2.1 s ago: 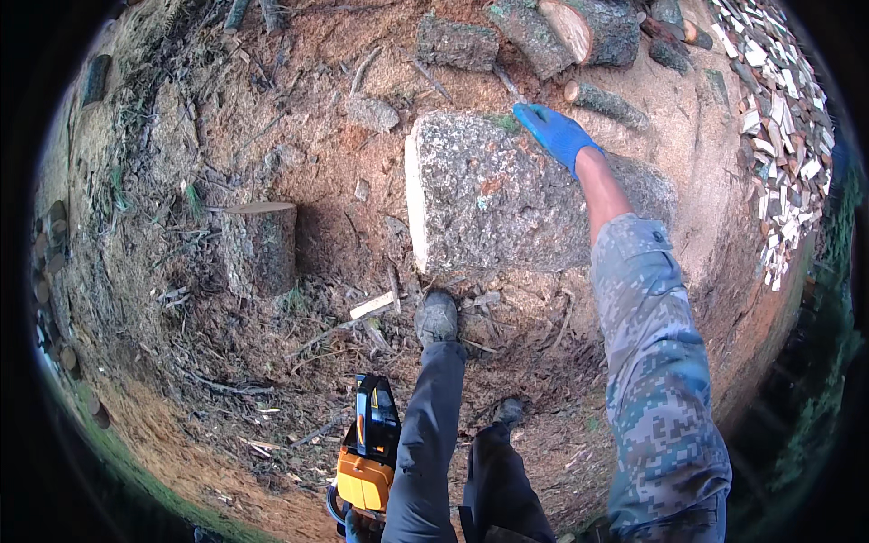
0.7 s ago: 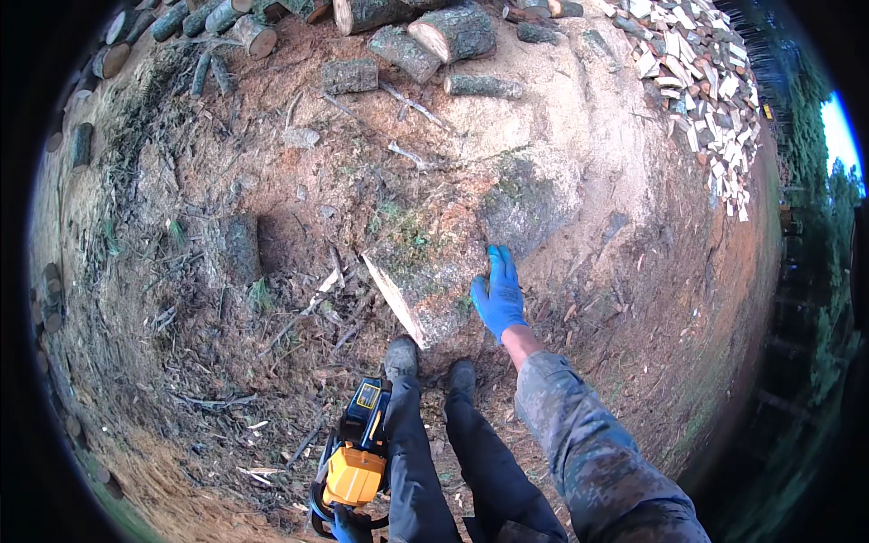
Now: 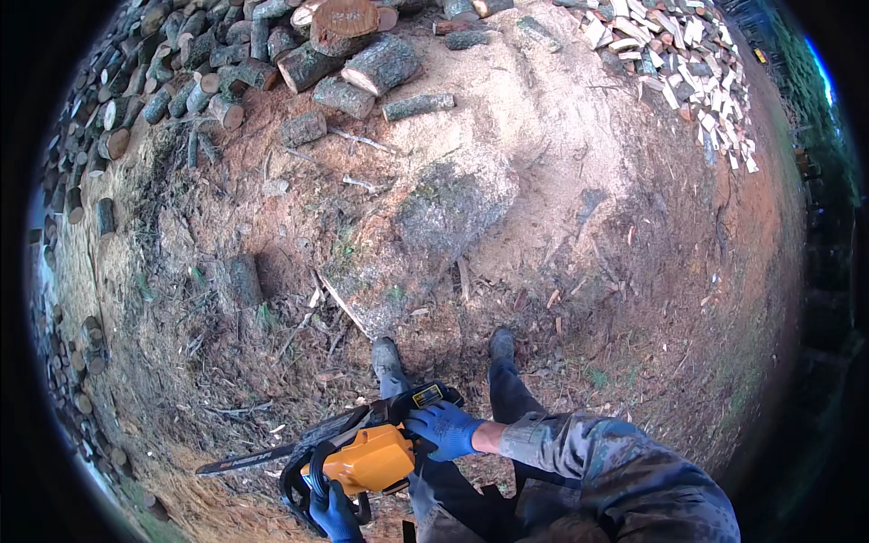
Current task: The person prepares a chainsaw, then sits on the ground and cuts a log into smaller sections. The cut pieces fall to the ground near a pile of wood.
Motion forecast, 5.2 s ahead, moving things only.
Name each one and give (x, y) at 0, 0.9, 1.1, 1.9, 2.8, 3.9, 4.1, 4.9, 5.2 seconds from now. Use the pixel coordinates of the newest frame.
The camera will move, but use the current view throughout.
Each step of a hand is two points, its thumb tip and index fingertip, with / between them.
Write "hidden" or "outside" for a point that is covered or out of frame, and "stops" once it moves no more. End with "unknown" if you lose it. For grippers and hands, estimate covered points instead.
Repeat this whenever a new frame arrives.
orange and black chainsaw: (364, 456) (506, 356) (505, 342) (534, 320) (502, 291) (489, 276) (490, 274) (490, 285) (480, 302)
left hand: (332, 481)/(337, 484) (530, 352)/(511, 347) (533, 333)/(514, 330) (573, 304)/(548, 304) (540, 281)/(521, 279) (525, 272)/(510, 268) (525, 269)/(510, 265) (524, 278)/(508, 274) (520, 295)/(501, 294)
right hand: (429, 451)/(408, 418) (518, 400)/(524, 385) (512, 388)/(519, 375) (539, 363)/(542, 353) (496, 337)/(496, 327) (484, 316)/(481, 309) (484, 315)/(481, 308) (485, 323)/(482, 315) (478, 339)/(476, 331)

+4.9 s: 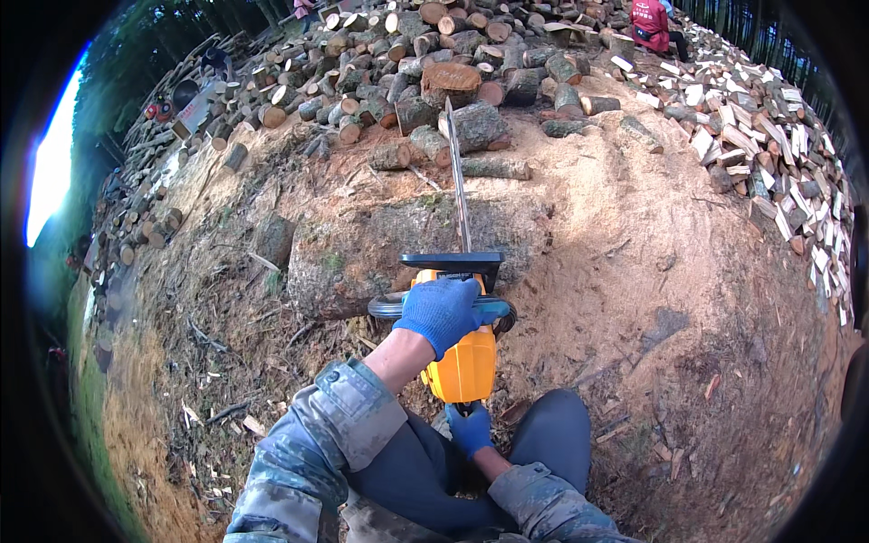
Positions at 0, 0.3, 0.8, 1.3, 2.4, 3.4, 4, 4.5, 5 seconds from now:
orange and black chainsaw: (459, 337) (433, 349) (423, 352) (418, 346) (426, 343) (436, 345) (455, 336) (455, 339) (456, 344)
left hand: (486, 316)/(466, 302) (463, 333)/(437, 316) (447, 331)/(423, 320) (449, 323)/(418, 317) (459, 323)/(427, 314) (475, 323)/(438, 318) (501, 311)/(463, 304) (510, 305)/(478, 303) (513, 311)/(481, 313)
right hand: (446, 405)/(452, 398) (425, 417)/(434, 411) (420, 417)/(428, 412) (415, 412)/(422, 410) (423, 409)/(430, 404) (428, 410)/(435, 404) (443, 401)/(452, 397) stops

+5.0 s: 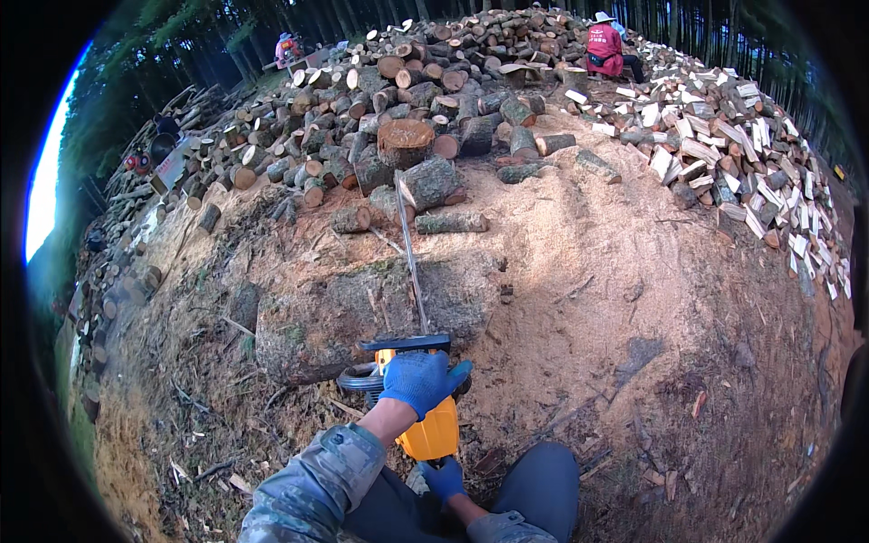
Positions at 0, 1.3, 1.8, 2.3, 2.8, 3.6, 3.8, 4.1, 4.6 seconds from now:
left hand: (468, 370)/(438, 374) (458, 362)/(428, 375) (463, 354)/(432, 369) (461, 353)/(435, 364) (468, 359)/(440, 369) (466, 363)/(439, 376) (468, 352)/(439, 368) (464, 343)/(436, 357) (462, 355)/(432, 369)

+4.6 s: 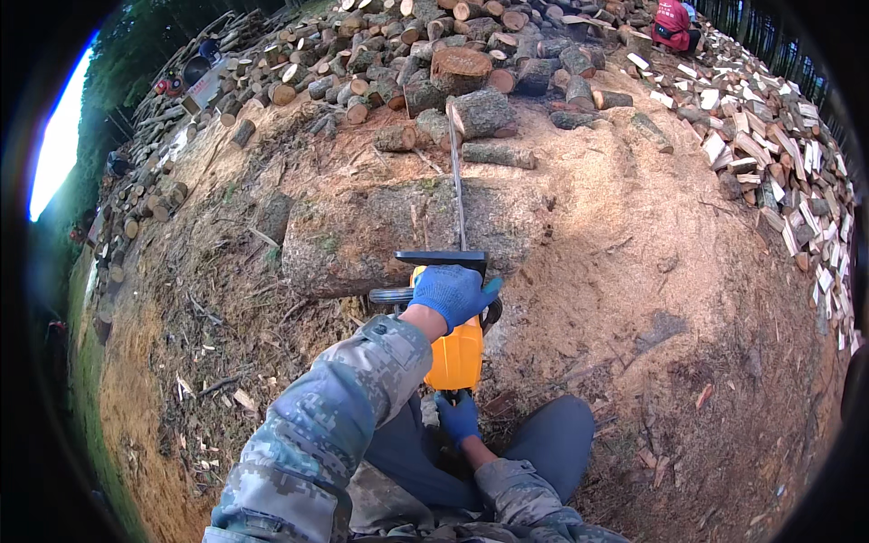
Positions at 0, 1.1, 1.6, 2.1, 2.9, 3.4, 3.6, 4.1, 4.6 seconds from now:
left hand: (497, 286)/(463, 296) (489, 279)/(455, 288) (492, 288)/(457, 297) (491, 304)/(461, 310) (491, 269)/(454, 280) (491, 289)/(456, 300) (497, 295)/(463, 306) (484, 295)/(454, 302) (489, 268)/(457, 276)

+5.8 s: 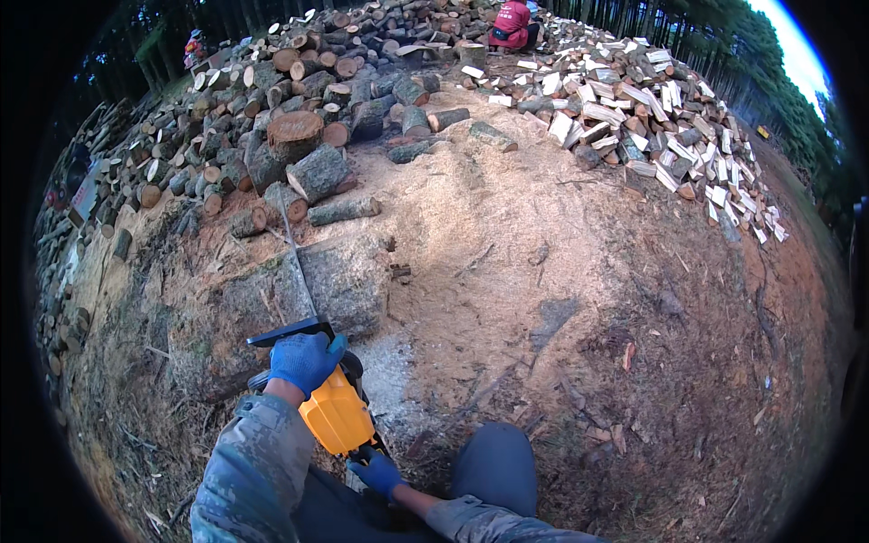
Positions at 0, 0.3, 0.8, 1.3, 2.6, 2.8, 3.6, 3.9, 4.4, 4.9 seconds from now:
orange and black chainsaw: (324, 395) (321, 383) (335, 394) (337, 397) (329, 392) (334, 396) (338, 390) (330, 385) (347, 381) (339, 392)
left hand: (340, 345)/(319, 357) (340, 326)/(317, 339) (352, 344)/(330, 362) (356, 353)/(334, 368) (349, 344)/(328, 356) (354, 350)/(334, 361) (344, 374)/(319, 352) (377, 449)/(354, 447) (389, 443)/(388, 443) (399, 444)/(394, 440)
right hand: (346, 462)/(352, 453) (346, 461)/(353, 450) (353, 459)/(360, 451) (352, 458)/(361, 451) (352, 462)/(362, 452) (353, 461)/(361, 449) (355, 461)/(361, 453) (370, 445)/(365, 441) (382, 474)/(391, 461) (314, 394)/(308, 369)

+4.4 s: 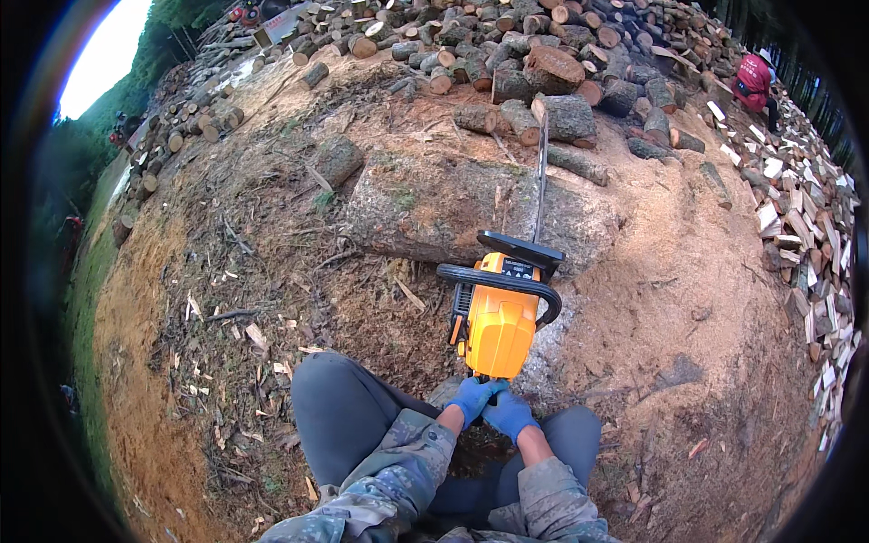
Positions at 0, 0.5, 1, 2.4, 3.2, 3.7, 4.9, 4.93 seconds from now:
orange and black chainsaw: (502, 305) (502, 312) (521, 288) (531, 279) (524, 316) (517, 327) stops
left hand: (499, 382)/(494, 380) (507, 388)/(502, 381) (530, 390)/(522, 400) (550, 387)/(540, 399) (532, 404)/(525, 404) (526, 405)/(516, 399) stops
right hand: (472, 403)/(483, 397) (494, 303)/(504, 277) (508, 244)/(524, 241) (518, 222)/(533, 224) (517, 273)/(520, 266) (515, 297)/(516, 285) (507, 288)/(515, 281) (507, 286)/(515, 280)

